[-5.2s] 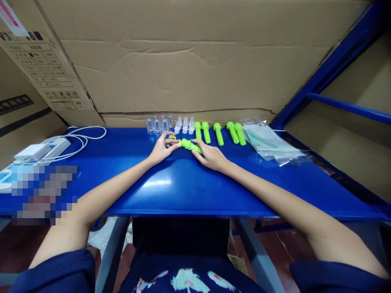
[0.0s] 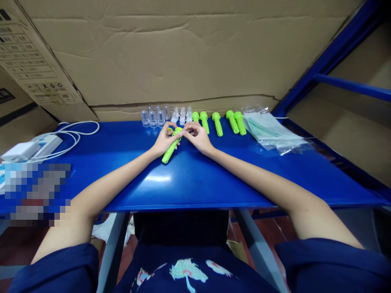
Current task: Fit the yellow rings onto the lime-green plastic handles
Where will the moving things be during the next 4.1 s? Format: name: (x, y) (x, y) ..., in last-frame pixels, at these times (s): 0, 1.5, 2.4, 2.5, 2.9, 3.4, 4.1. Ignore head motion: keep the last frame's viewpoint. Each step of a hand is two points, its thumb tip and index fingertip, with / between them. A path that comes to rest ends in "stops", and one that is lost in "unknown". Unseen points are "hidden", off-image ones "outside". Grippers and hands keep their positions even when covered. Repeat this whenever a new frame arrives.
lime-green plastic handle: (172, 146) (180, 142) (182, 139) (183, 139) (184, 139) (183, 141) (181, 143)
yellow ring: (178, 129) (175, 123) (182, 120) (182, 120) (183, 121) (179, 123) (175, 126)
left hand: (186, 133)/(176, 128) (177, 128)/(170, 128) (180, 133)/(181, 118) (179, 133)/(182, 119) (180, 133)/(184, 123) (177, 131)/(176, 126) (177, 129)/(178, 124)
right hand: (180, 131)/(183, 131) (174, 142)/(177, 145) (175, 140)/(180, 138) (176, 139)/(180, 138) (175, 138)/(182, 140) (175, 141)/(181, 140) (175, 143)/(181, 143)

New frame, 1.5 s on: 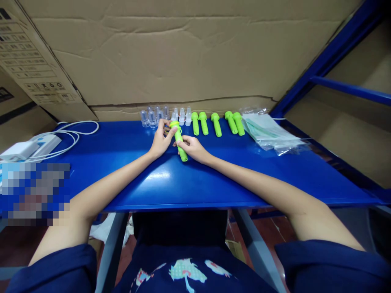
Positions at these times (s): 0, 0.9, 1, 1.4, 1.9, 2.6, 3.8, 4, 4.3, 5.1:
yellow ring: (174, 124) (181, 120) (181, 121) (182, 122) (178, 123) (175, 126) stops
left hand: (176, 128)/(170, 128) (179, 133)/(181, 119) (179, 133)/(182, 119) (179, 134)/(183, 124) (177, 131)/(176, 127) (176, 129)/(177, 125) (175, 132)/(174, 128) stops

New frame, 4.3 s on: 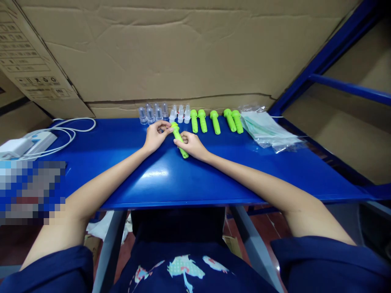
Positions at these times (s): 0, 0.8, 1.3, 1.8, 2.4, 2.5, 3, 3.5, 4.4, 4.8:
left hand: (176, 129)/(171, 127) (177, 131)/(171, 124) (177, 129)/(175, 124) (176, 128)/(176, 126) (176, 131)/(180, 124) (177, 131)/(178, 119) (176, 130)/(172, 124) (178, 128)/(172, 125) (176, 127)/(172, 125) (181, 132)/(177, 129)

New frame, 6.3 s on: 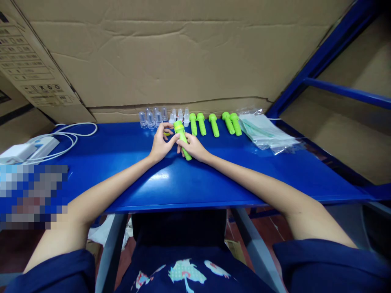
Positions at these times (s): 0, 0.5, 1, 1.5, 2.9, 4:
left hand: (180, 134)/(173, 127) (180, 133)/(174, 127) (179, 135)/(175, 129) (176, 135)/(178, 128) (173, 138)/(173, 125) (172, 138)/(176, 129)
right hand: (173, 140)/(177, 140) (176, 137)/(181, 130) (177, 136)/(183, 134) (177, 135)/(182, 133) (179, 131)/(179, 138) (180, 131)/(179, 137)

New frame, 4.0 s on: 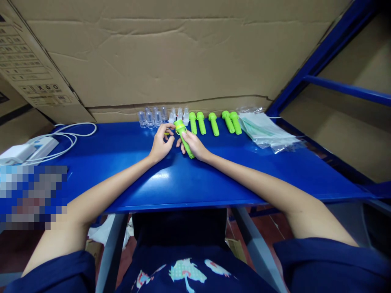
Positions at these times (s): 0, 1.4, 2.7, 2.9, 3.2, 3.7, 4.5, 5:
left hand: (171, 137)/(175, 129) (175, 140)/(184, 128) (176, 138)/(178, 126) (176, 137)/(180, 127) stops
right hand: (179, 130)/(179, 136) (179, 133)/(179, 133) (180, 127)/(175, 131) (181, 126)/(174, 133) (186, 123)/(173, 135) (187, 121)/(174, 134) (190, 118)/(174, 134) (190, 119)/(173, 134)

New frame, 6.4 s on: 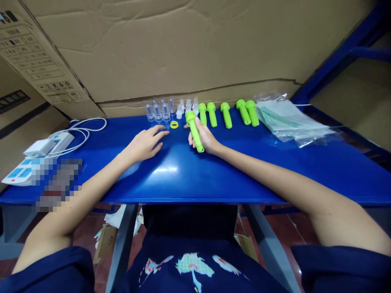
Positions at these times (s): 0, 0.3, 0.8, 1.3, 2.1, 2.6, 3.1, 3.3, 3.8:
left hand: (161, 143)/(168, 133) (120, 152)/(113, 140) (125, 148)/(115, 137) (195, 120)/(192, 100) (188, 129)/(194, 119) (185, 130)/(192, 117) (184, 130)/(192, 118) (183, 130)/(189, 118) (184, 129)/(186, 120)
right hand: (194, 113)/(181, 128) (192, 114)/(181, 128) (190, 114)/(180, 128) (183, 125)/(186, 125) (183, 129)/(186, 124) (183, 130)/(186, 124) (184, 131)/(184, 123) stops

